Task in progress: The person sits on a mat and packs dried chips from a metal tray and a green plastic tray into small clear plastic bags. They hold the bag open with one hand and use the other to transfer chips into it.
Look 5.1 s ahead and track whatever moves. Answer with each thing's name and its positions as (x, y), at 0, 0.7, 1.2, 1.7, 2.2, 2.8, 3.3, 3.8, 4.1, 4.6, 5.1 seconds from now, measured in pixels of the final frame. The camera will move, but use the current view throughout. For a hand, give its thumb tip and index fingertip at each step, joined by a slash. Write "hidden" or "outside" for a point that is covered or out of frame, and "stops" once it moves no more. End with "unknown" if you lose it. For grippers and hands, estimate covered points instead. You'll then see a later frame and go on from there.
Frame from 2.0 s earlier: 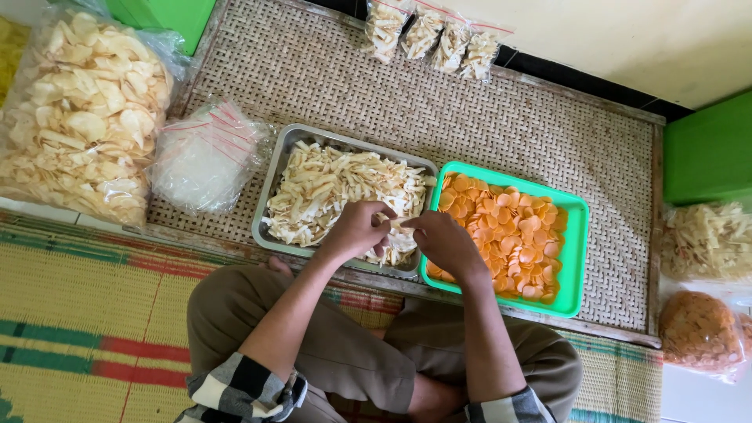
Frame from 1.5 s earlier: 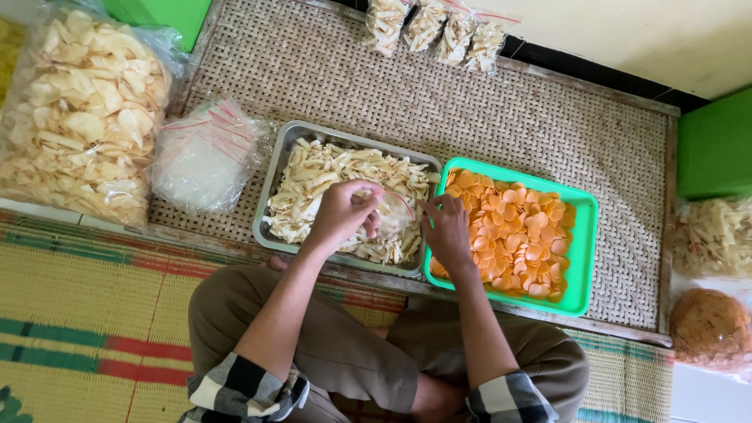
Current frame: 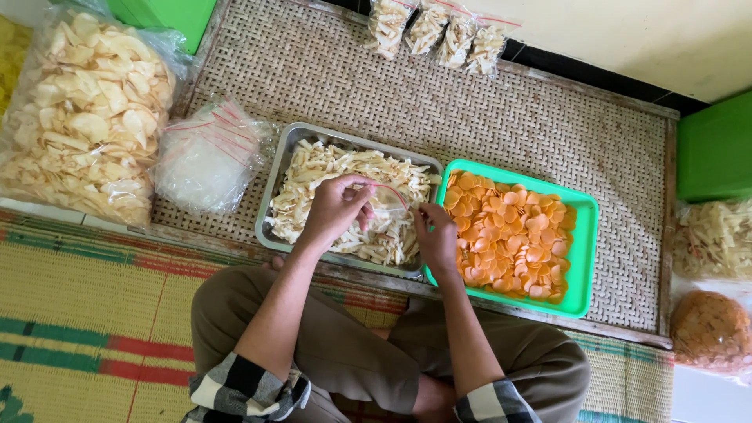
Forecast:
small clear zip bag with red seal: (385, 207) (385, 212) (386, 211) (382, 212) (386, 210) (368, 209) (370, 208) (372, 209) (374, 210) (377, 218) (374, 217)
pale chip strip: (417, 209) (407, 199) (408, 198) (389, 196) hidden hidden hidden hidden hidden hidden hidden
pale chip strip: hidden hidden hidden hidden hidden hidden (417, 202) (418, 203) (424, 200) (390, 210) hidden
left hand: (370, 192)/(375, 187) (371, 194)/(380, 193) (370, 196)/(379, 193) (372, 197)/(382, 194) (368, 195)/(378, 193) (351, 199)/(353, 197) (354, 194)/(359, 194) (355, 197)/(361, 189) (361, 195)/(362, 194) (367, 199)/(372, 201) (366, 201)/(373, 200)
right hand: (414, 212)/(416, 208) (398, 205)/(405, 202) (403, 203)/(404, 206) (398, 212)/(389, 205) (416, 233)/(402, 194) (413, 205)/(410, 186) (410, 193)/(411, 192) (412, 196)/(411, 193) (436, 207)/(436, 204) (403, 216)/(401, 219) (389, 222)/(384, 219)

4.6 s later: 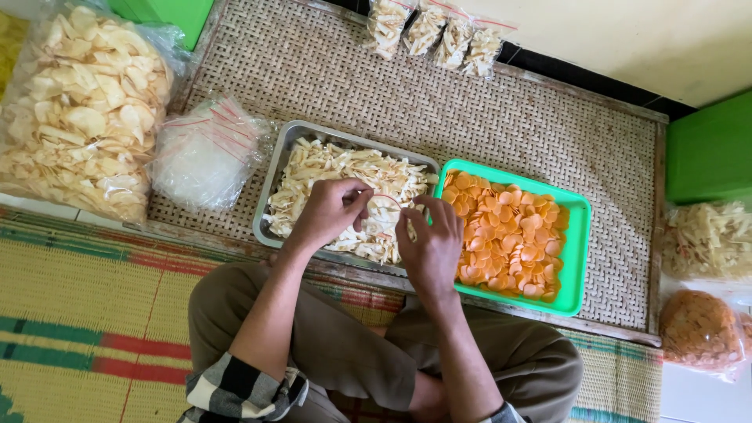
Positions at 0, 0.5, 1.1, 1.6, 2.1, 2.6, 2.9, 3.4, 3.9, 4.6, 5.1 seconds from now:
pale chip strip: hidden hidden hidden hidden (410, 220) (427, 215) (393, 203) hidden hidden hidden hidden
left hand: (371, 197)/(375, 199) (369, 199)/(376, 199) (363, 194)/(366, 194) (356, 197)/(356, 191) (360, 196)/(361, 191) (377, 201)/(378, 201) stops
right hand: (406, 215)/(404, 217) (391, 221)/(387, 218) (430, 216)/(425, 196) (403, 220)/(400, 211) (414, 222)/(415, 217) (439, 216)/(443, 214) (392, 209)/(395, 200) (400, 216)/(402, 211) (392, 215)/(394, 211) (408, 204)/(410, 204) (398, 216)/(388, 211)

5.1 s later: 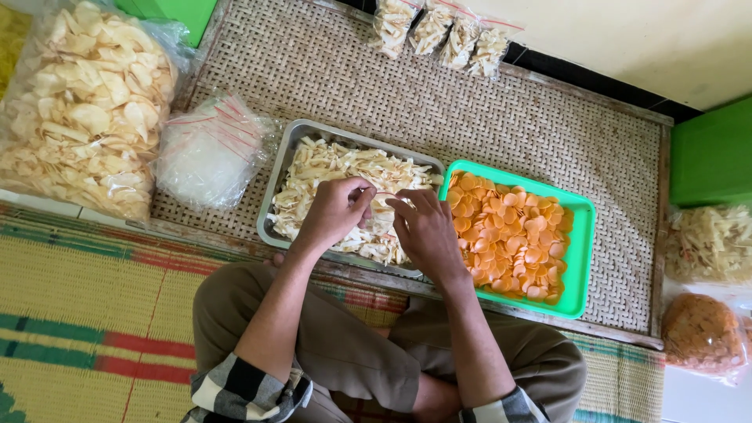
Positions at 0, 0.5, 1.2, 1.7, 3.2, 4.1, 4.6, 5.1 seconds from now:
small clear zip bag with red seal: (382, 211) (379, 215) (393, 222) (406, 207) (409, 208) (400, 214) stops
pale chip strip: hidden hidden hidden hidden hidden (430, 205) (394, 203) (395, 207)
left hand: (372, 194)/(378, 196) (372, 194)/(378, 197) (390, 206)/(379, 210) (394, 196)/(397, 196) (401, 194)/(406, 190) (386, 209)/(394, 194) stops
right hand: (397, 213)/(388, 208) (396, 238)/(385, 222) (411, 233)/(411, 231) (401, 247)/(398, 242) (389, 247)/(391, 244) (414, 214)/(421, 211) (405, 210)/(399, 207) (415, 211)/(399, 215)

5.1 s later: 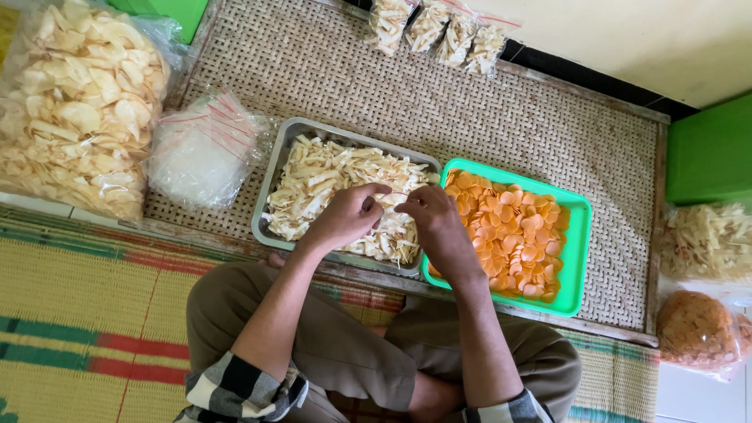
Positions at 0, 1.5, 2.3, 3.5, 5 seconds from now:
right hand: (412, 209)/(397, 212) (402, 213)/(396, 214) (430, 208)/(422, 198) (436, 214)/(434, 210) (407, 254)/(409, 245)

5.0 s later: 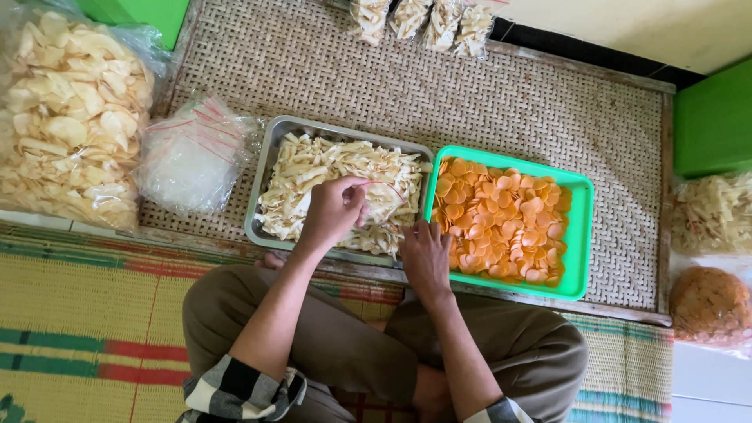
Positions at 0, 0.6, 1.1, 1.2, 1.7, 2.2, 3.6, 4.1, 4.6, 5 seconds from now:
pale chip strip: hidden (418, 236) (396, 206) (387, 201) hidden hidden hidden hidden hidden hidden
right hand: (403, 246)/(405, 237) (412, 237)/(408, 233) (412, 212)/(412, 210) (403, 205)/(401, 209) (395, 207)/(385, 202) (429, 213)/(421, 198) (396, 202)/(395, 203) (389, 221)/(376, 204) (417, 236)/(418, 224) (416, 249)/(417, 251)

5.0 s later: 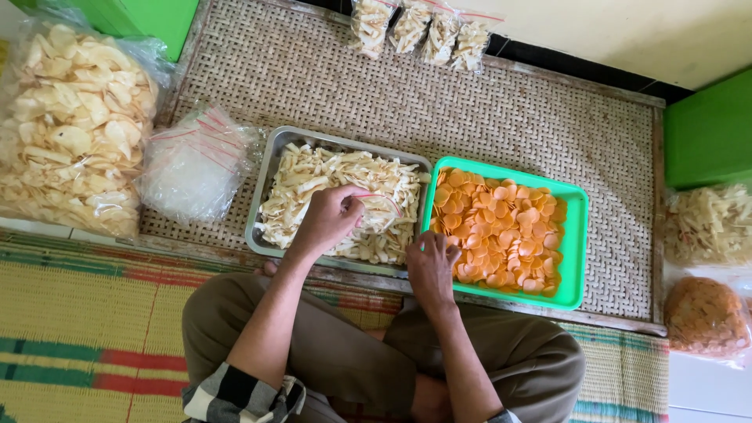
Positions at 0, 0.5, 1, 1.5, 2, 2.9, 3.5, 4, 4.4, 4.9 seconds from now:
pale chip strip: hidden (422, 231) (383, 203) (378, 207) hidden hidden hidden hidden hidden hidden
pale chip strip: hidden hidden hidden hidden hidden hidden (415, 205) (377, 201) hidden hidden
right hand: (414, 257)/(415, 259) (432, 239)/(432, 237) (400, 210)/(395, 213) (390, 220)/(387, 212) (401, 226)/(396, 223) (412, 223)/(409, 219) (420, 212)/(421, 209) (386, 206)/(386, 209) (422, 208)/(423, 201) (407, 248)/(409, 231)

